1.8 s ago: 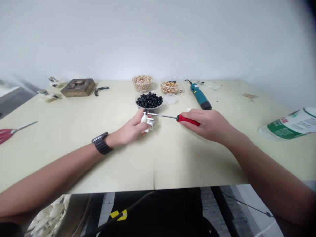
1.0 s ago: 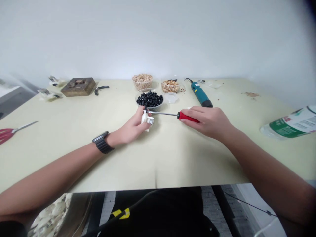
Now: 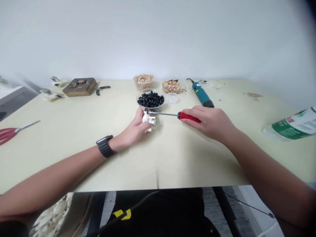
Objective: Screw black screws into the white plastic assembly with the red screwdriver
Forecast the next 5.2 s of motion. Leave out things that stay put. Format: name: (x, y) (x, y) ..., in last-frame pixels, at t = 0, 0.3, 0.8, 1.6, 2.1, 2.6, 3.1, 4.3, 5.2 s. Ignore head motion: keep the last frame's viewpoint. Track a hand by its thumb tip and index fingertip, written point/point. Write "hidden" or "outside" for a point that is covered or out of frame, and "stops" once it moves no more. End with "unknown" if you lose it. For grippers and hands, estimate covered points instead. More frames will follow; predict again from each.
red screwdriver: (182, 115) (183, 118) (184, 121) (183, 120) (183, 116) (184, 122) (189, 112) (181, 114) (184, 112)
white plastic assembly: (149, 120) (149, 122) (150, 121) (148, 121) (148, 120) (150, 122) (149, 120) (175, 135) (177, 133)
left hand: (154, 124)/(150, 116) (155, 124)/(151, 117) (155, 126)/(152, 114) (154, 129)/(152, 114) (154, 123)/(149, 116) (155, 131)/(154, 116) (157, 119)/(150, 114) (170, 130)/(162, 129) (170, 133)/(161, 128)
right hand: (184, 119)/(182, 117) (185, 120)/(183, 118) (182, 126)/(184, 123) (182, 123)/(184, 128) (185, 119)/(185, 118) (183, 126)/(188, 132) (181, 123)/(189, 123) (172, 127)/(171, 120) (177, 130)/(174, 119)

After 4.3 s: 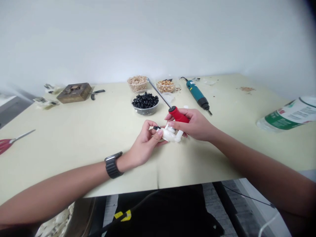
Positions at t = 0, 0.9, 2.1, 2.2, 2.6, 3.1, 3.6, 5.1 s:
white plastic assembly: (170, 134) (172, 133) (172, 136) (172, 136) (172, 136) (172, 135) (169, 133) (160, 127)
left hand: (164, 130)/(157, 129) (164, 132)/(156, 128) (159, 137)/(162, 133) (159, 137)/(161, 133) (161, 137)/(157, 133) (161, 136)/(156, 133) (161, 133)/(157, 130) (153, 121)/(157, 122)

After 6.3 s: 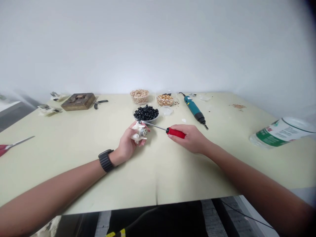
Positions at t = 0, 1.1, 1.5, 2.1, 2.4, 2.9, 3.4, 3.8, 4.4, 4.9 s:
left hand: (139, 131)/(145, 127) (143, 135)/(145, 129) stops
right hand: (169, 136)/(170, 137) (171, 136)/(171, 135) (173, 138)/(172, 133) (174, 135)/(172, 132) (173, 137)/(178, 134) (174, 138)/(176, 132) (176, 136)/(177, 133) stops

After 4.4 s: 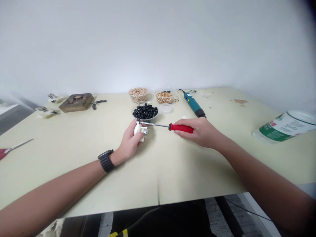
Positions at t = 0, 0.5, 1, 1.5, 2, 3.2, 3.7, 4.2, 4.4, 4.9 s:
left hand: (144, 133)/(146, 128) (144, 135)/(146, 128) (144, 135)/(146, 129) (144, 134)/(146, 128) (143, 134)/(146, 127) (143, 133)/(146, 128) (143, 133)/(146, 128) (145, 137)/(148, 129) (141, 131)/(142, 125) (136, 127)/(137, 123)

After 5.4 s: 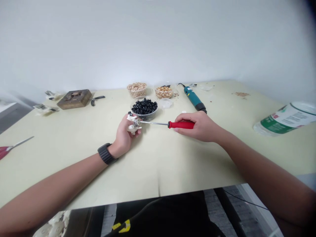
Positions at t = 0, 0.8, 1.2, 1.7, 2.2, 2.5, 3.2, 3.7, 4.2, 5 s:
red screwdriver: (172, 124) (173, 125) (173, 126) (174, 126) (183, 113) (168, 127) (172, 117) (163, 138) (165, 129) (170, 126)
white plastic assembly: (134, 123) (134, 123) (134, 123) (135, 123) (136, 124) (136, 125) (137, 128) (136, 126) (137, 127) (140, 129)
left hand: (135, 121)/(136, 118) (135, 122)/(136, 118) (135, 122)/(136, 118) (136, 123)/(137, 119) (136, 124)/(138, 119) (135, 121)/(140, 120) (133, 116)/(143, 121) (132, 115)/(141, 120) (134, 116)/(143, 121) (138, 118)/(146, 123)
right hand: (176, 130)/(176, 127) (176, 130)/(177, 127) (175, 130)/(175, 128) (176, 131)/(176, 129) (180, 120)/(181, 118) (168, 132)/(168, 129) (171, 123)/(172, 120) (164, 143)/(163, 138) (166, 135)/(166, 131) (170, 130)/(169, 127)

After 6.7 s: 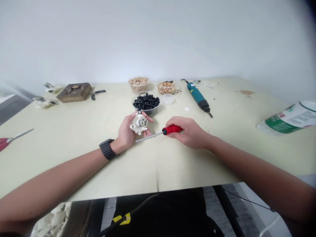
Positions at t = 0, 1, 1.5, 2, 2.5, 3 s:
red screwdriver: (167, 130) (173, 120) (172, 118) (172, 120) (172, 119) (175, 122)
left hand: (138, 112)/(146, 117) (140, 113)/(148, 119) (145, 119)/(145, 117) (149, 121)/(146, 116) (148, 121)/(145, 116) (150, 123)/(147, 117)
right hand: (169, 133)/(167, 130) (173, 124)/(172, 121) (173, 121)/(172, 121) (173, 123)/(171, 122) (173, 123)/(171, 122) (174, 126)/(173, 121)

